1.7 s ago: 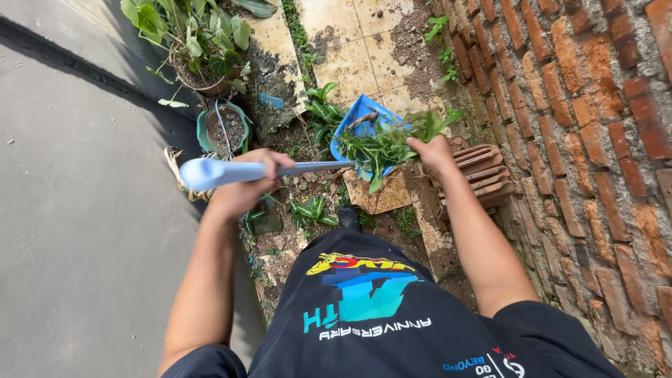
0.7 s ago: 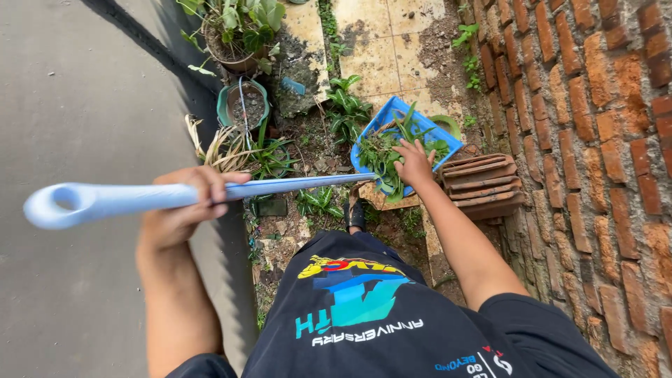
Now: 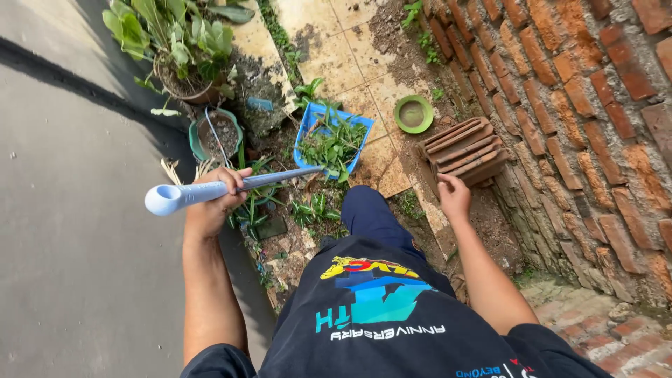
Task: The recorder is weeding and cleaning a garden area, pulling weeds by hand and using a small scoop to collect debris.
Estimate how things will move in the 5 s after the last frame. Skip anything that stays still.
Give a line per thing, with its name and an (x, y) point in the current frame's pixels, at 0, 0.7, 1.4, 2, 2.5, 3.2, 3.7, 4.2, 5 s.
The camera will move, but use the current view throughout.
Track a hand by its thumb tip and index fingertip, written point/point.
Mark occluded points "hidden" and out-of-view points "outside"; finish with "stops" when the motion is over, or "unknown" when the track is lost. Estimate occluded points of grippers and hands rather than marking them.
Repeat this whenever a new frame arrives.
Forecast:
blue long-handled dustpan: (330, 145) (388, 7) outside (344, 7) (352, 21) (354, 16) stops
bunch of bright green broad-leaved weeds: (427, 44) (427, 44) (427, 44) (427, 44) (427, 44) (427, 44) (410, 52) (423, 51) (425, 56)
left hand: (245, 197)/(233, 195) (319, 62)/(315, 48) outside (326, 40)/(329, 44) (320, 41)/(321, 45) (323, 39)/(324, 45) (325, 35)/(325, 42) stops
right hand: (440, 184)/(437, 175) (458, 110)/(458, 108) (452, 97)/(451, 98) (438, 114)/(438, 117) (435, 119)/(431, 121) (420, 82)/(420, 87) (410, 68)/(408, 71) (421, 63)/(427, 62) (430, 61)/(429, 72)

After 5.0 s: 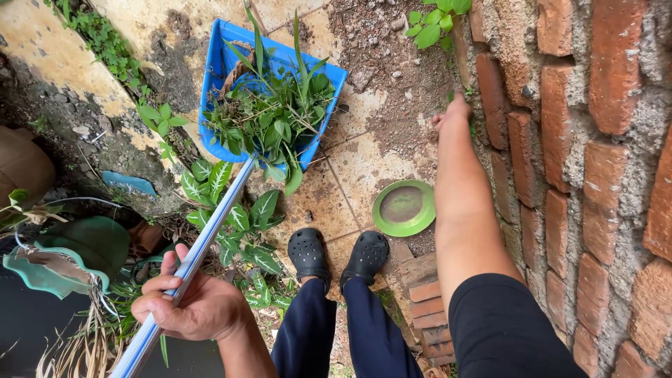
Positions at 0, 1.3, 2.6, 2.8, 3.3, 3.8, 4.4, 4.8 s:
blue long-handled dustpan: (270, 103) (275, 104) (262, 107) (255, 108) (245, 109) (245, 113) (254, 118) (260, 118)
bunch of bright green broad-leaved weeds: (452, 101) (456, 121) (452, 81) (430, 76) (427, 24) (416, 33) (413, 79) (437, 39)
left hand: (146, 301)/(160, 295) (161, 303)/(174, 295) (158, 311)/(171, 299) (157, 311)/(173, 297) (152, 305)/(167, 296) (149, 305)/(164, 296) (136, 301)/(150, 294) (136, 302)/(149, 295)
right hand: (461, 90)/(454, 105) (444, 136)/(450, 125) (461, 86)/(472, 87) (444, 75)/(450, 76) (448, 36)/(453, 17) (410, 54)/(410, 51) (428, 73)/(424, 76) (437, 47)/(450, 22)

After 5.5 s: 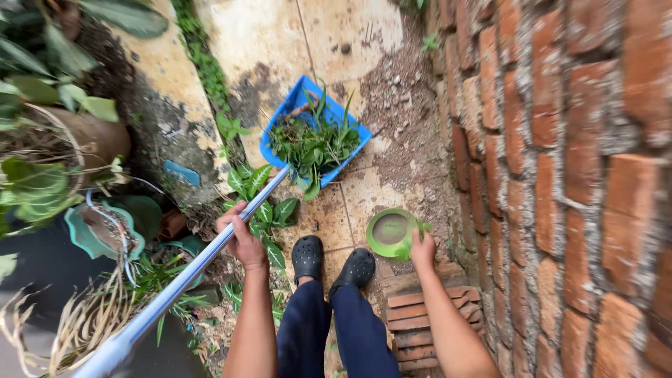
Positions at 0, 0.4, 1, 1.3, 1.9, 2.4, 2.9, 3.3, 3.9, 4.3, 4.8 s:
blue long-handled dustpan: (313, 136) (305, 130) (287, 127) (296, 132) (333, 174) (270, 114) (185, 88) (164, 94) (227, 237) (302, 283) (340, 289)
bunch of bright green broad-leaved weeds: (411, 239) (435, 229) (474, 221) (501, 200) (371, 100) (259, 119) (179, 94) (158, 103) (230, 245) (304, 290) (344, 294)
left hand: (234, 218)/(237, 217) (135, 257)/(147, 258) outside unknown
right hand: (414, 229)/(416, 231) (453, 237)/(465, 230) outside unknown

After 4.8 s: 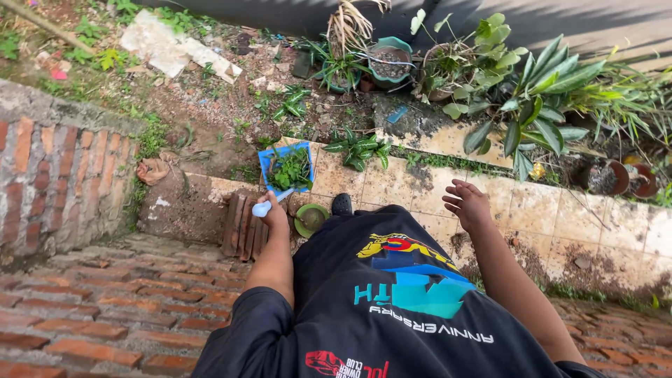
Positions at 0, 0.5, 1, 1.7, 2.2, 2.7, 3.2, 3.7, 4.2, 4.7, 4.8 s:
handful of small weed sprigs: hidden hidden hidden hidden (423, 159) (423, 159) (423, 159) (407, 156) (410, 158) (410, 164) (407, 163)
left hand: (270, 189)/(271, 195) (273, 192)/(257, 190) (276, 193)/(251, 184) (371, 149)/(352, 150) (416, 166)/(410, 162) (413, 179)/(411, 176) (398, 174)/(396, 176) (402, 167)/(402, 168) (403, 170)/(404, 172) stops
right hand: (459, 185)/(453, 181) (456, 186)/(451, 181) (468, 187)/(463, 182) (561, 197)/(554, 191) (475, 177)/(470, 174) (421, 158)/(418, 157) (403, 150)/(393, 141) (404, 158)/(404, 163) (399, 150)/(402, 154) (399, 152)/(400, 159) (392, 152)/(393, 156)

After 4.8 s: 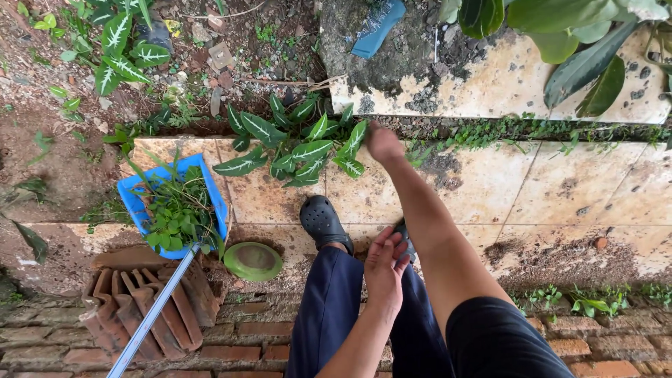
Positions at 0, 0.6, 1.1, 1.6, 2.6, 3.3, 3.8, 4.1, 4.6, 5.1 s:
handful of small weed sprigs: (407, 158) (348, 157) (426, 148) (437, 161) (386, 154) (407, 161) (431, 136) (436, 138) (458, 141) (445, 143)
left hand: (389, 242)/(390, 231) (370, 238)/(372, 226) (376, 237)/(375, 226) (398, 237)/(398, 227) (397, 238)/(397, 227) (402, 239)/(402, 228) (408, 240)/(407, 229) stops
right hand: (375, 130)/(378, 133) (340, 142)/(347, 137) (412, 119)/(410, 119) (396, 147)/(418, 130) (383, 148)/(386, 148) (402, 163)/(396, 162) (429, 141)/(423, 134) (434, 132)/(433, 131) (469, 139)/(468, 145) (441, 147)/(456, 139)

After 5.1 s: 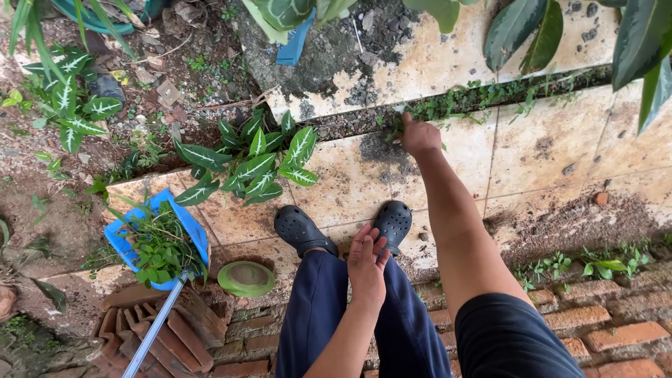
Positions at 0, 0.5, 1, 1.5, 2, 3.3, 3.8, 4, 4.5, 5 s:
handful of small weed sprigs: (397, 129) (394, 132) (398, 114) (410, 116) (479, 113) (449, 106) (409, 136) (449, 98) (418, 111) (424, 120)
right hand: (394, 133)/(410, 122) (396, 138)/(397, 136) (407, 107)/(401, 110) (411, 122)/(425, 113) (505, 106)/(485, 111) (447, 110)/(453, 119) (409, 144)/(411, 145) (442, 104)/(451, 105) (412, 119)/(415, 116) (448, 108)/(455, 104)

